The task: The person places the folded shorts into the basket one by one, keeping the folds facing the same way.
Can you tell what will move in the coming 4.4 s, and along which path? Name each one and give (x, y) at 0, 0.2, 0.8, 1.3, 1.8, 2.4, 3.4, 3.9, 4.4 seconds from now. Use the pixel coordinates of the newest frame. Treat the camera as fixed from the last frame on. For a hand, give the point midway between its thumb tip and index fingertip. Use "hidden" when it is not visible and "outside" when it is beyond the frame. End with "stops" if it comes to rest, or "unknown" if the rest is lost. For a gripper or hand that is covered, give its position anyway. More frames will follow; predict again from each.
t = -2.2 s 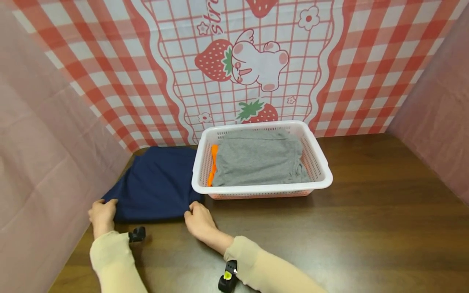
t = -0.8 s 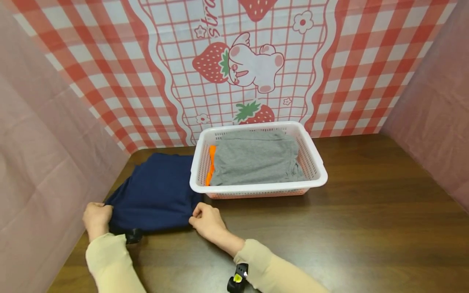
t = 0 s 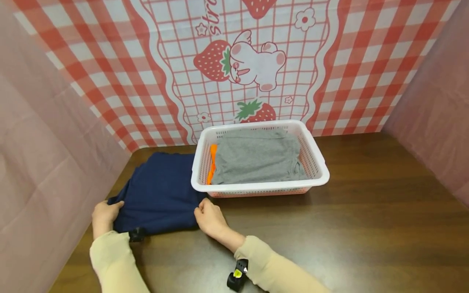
folded navy blue shorts: (158, 194) (157, 194) (160, 199) (162, 201) (160, 201) (156, 200) (133, 204) (131, 192) (142, 179)
left hand: (122, 202) (122, 201) (129, 197) (139, 198) (137, 192) (134, 180) (105, 171) (89, 165) (100, 149)
right hand: (203, 209) (204, 212) (200, 216) (195, 208) (186, 205) (187, 205) (166, 204) (187, 184) (197, 173)

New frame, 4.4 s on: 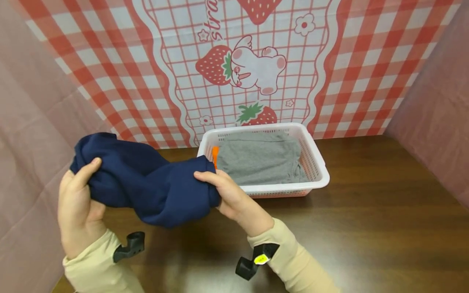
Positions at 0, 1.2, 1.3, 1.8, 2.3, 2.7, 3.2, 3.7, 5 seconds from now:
folded navy blue shorts: (145, 181) (211, 150) (216, 146) (237, 130) (248, 122) (253, 112) (259, 108) (257, 127) (254, 154)
left hand: (105, 151) (169, 119) (173, 116) (195, 109) (209, 105) (218, 101) (227, 104) (219, 119) (224, 155)
right hand: (198, 175) (260, 131) (265, 127) (285, 108) (293, 101) (297, 88) (299, 83) (297, 105) (300, 155)

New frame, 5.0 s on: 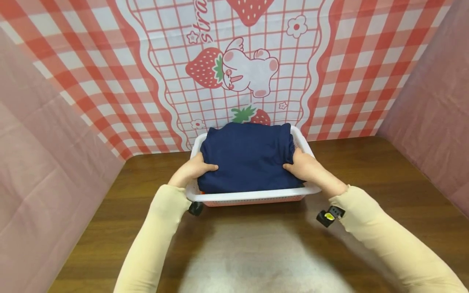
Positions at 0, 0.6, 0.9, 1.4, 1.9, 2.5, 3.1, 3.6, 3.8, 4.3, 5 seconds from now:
left hand: (216, 159) (229, 165) (227, 188) (225, 176) (241, 138) (242, 142) (243, 146) (225, 156) (224, 162) (226, 181) (225, 191)
right hand: (294, 158) (278, 153) (277, 161) (281, 154) (266, 135) (258, 140) (259, 143) (280, 150) (286, 154) (287, 165) (290, 170)

